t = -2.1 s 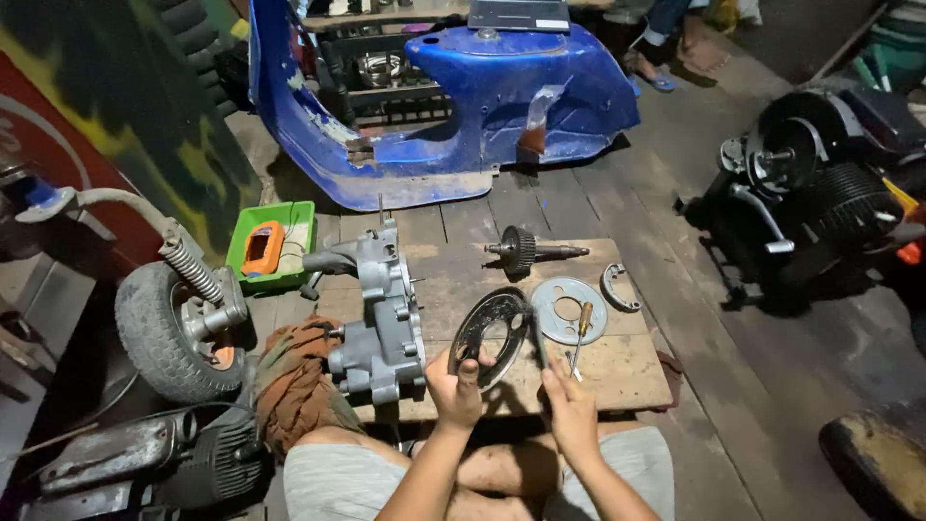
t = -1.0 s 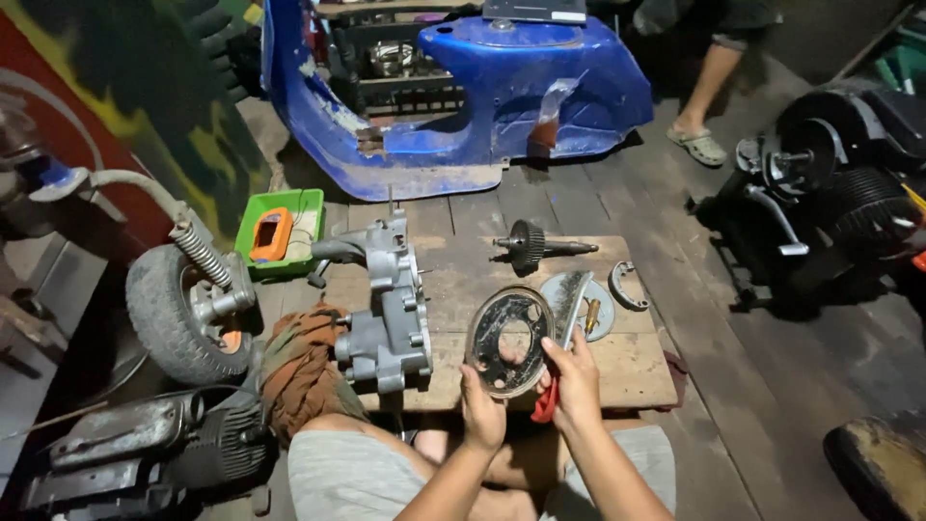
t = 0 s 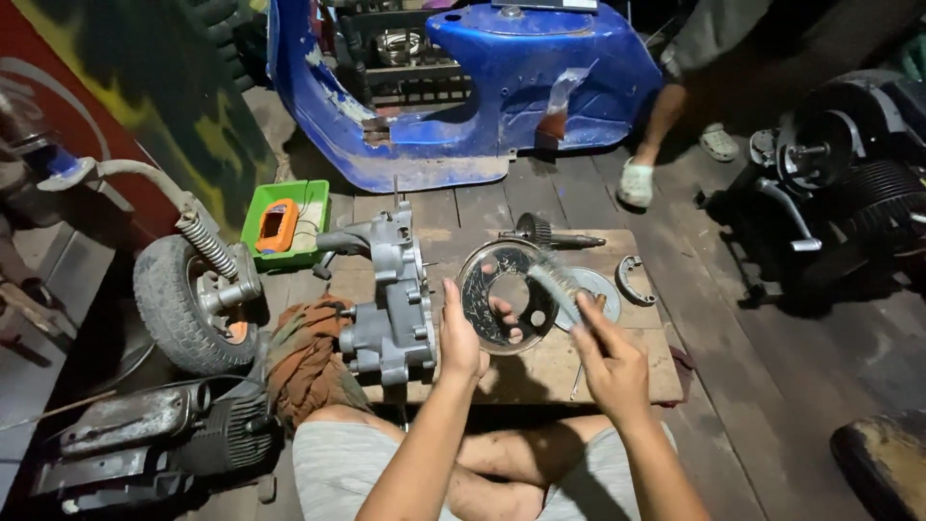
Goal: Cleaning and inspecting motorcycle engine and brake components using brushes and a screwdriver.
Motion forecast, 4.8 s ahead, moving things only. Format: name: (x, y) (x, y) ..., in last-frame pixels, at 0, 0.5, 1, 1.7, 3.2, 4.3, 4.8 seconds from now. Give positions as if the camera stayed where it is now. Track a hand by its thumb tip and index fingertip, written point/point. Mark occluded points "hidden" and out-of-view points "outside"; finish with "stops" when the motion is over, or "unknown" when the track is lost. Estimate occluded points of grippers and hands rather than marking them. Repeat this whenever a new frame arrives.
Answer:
dark round metal plate with holes: (506, 297) (521, 309) (516, 314) (489, 313) (503, 345) (489, 368) (491, 351)
wire brush with red and white handle: (576, 313) (549, 321) (556, 323) (553, 331) (551, 336) (532, 327) (532, 327)
screwdriver with amber handle: (598, 310) (598, 310) (598, 310) (598, 310) (598, 310) (589, 319) (585, 327)
left hand: (444, 272)/(507, 297) (460, 290)/(496, 316) (454, 303)/(462, 293) (434, 309)/(480, 304) (457, 312)/(482, 326) (466, 356)/(456, 361) (489, 336)/(462, 325)
right hand: (573, 329)/(575, 300) (556, 339)/(551, 312) (560, 346)/(566, 317) (558, 354)/(559, 322) (552, 347)/(551, 325) (573, 358)/(601, 350) (585, 347)/(587, 350)

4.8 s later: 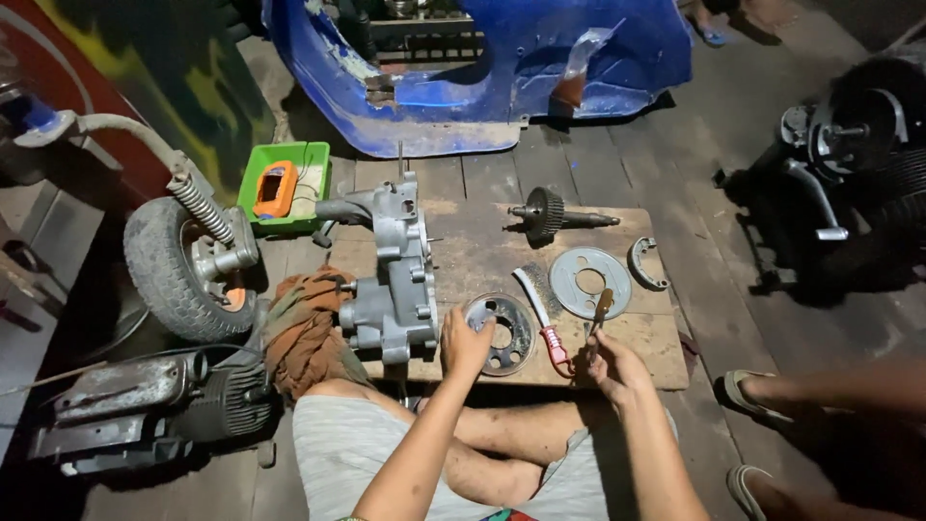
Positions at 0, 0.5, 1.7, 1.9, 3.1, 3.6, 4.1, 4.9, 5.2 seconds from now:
screwdriver with amber handle: (599, 318) (587, 348) (567, 373) (571, 370) (570, 349) stops
left hand: (496, 320)/(468, 306) (519, 365)/(494, 311) (512, 362)/(497, 308) stops
right hand: (594, 333)/(595, 337) (542, 332)/(546, 330) (546, 344)/(544, 335) (549, 343)/(546, 335) (544, 326)/(540, 319) (548, 329)/(547, 325) (545, 323)/(541, 317) stops

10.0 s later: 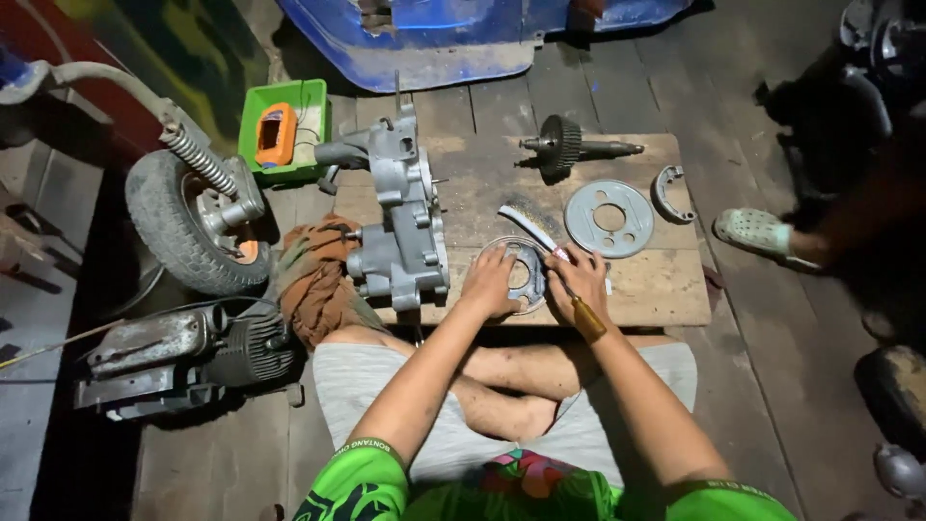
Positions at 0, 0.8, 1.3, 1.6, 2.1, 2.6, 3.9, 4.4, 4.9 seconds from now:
screwdriver with amber handle: (574, 300) (575, 308) (579, 316) (575, 286) (562, 299) (570, 301) (576, 300) (566, 296) (557, 286)
right hand: (550, 272)/(547, 265) (551, 279)/(554, 272) (573, 274)/(570, 256) (560, 303)/(565, 289) (563, 308)/(562, 292) (582, 315)/(569, 292) (575, 310)/(570, 292) (578, 317)/(569, 291) (564, 302)/(556, 281)

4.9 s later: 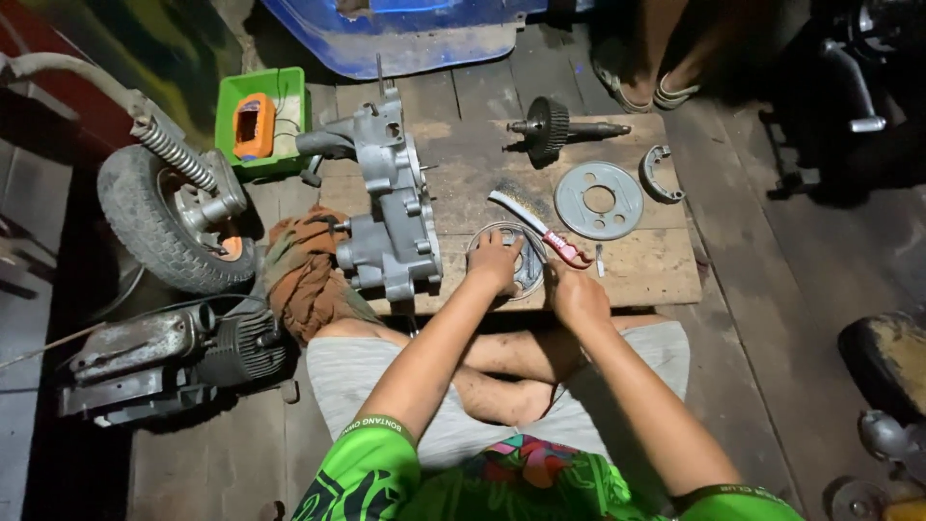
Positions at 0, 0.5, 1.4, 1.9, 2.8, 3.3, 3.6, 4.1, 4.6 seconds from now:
screwdriver with amber handle: (551, 268) (552, 267) (562, 271) (554, 259) (559, 263) (556, 263) (552, 254) (540, 247) (532, 244)
left hand: (522, 290)/(519, 239) (521, 290)/(519, 239) (521, 290)/(519, 240) (522, 290)/(519, 240) (522, 292)/(520, 241) (522, 292)/(520, 242) (523, 293)/(518, 240) (323, 384)/(316, 365) (317, 432)/(320, 438)
right hand: (558, 284)/(549, 262) (567, 282)/(556, 267) (582, 281)/(565, 269) (574, 268)/(555, 258) (580, 270)/(566, 262) (574, 271)/(560, 262) (565, 255)/(563, 259) (561, 261)/(557, 255) (554, 260)/(550, 251)

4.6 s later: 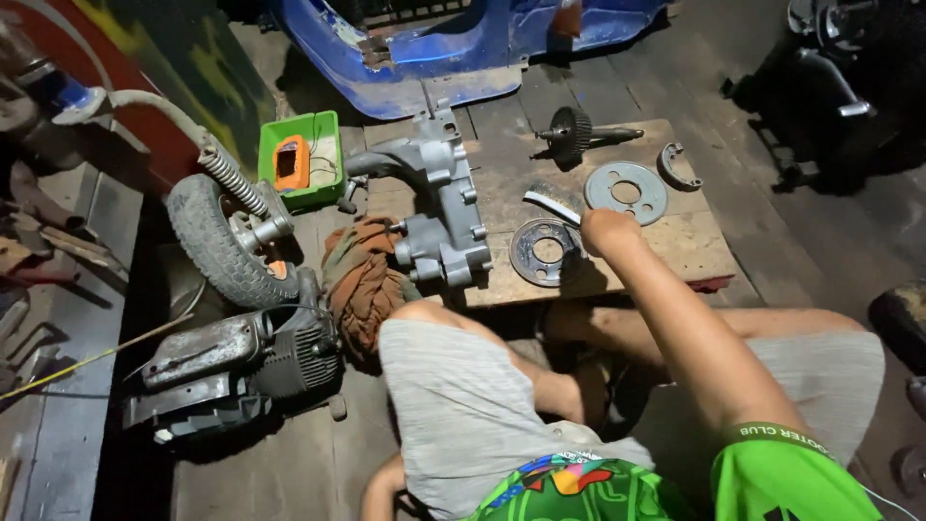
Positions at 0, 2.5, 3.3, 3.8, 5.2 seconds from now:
screwdriver with amber handle: (579, 229) (742, 149) (637, 224) (612, 249) (609, 247)
right hand: (601, 239)/(595, 235) (737, 150)/(736, 149) (648, 229)/(637, 213) (633, 251)/(627, 251) (626, 242)/(630, 256)

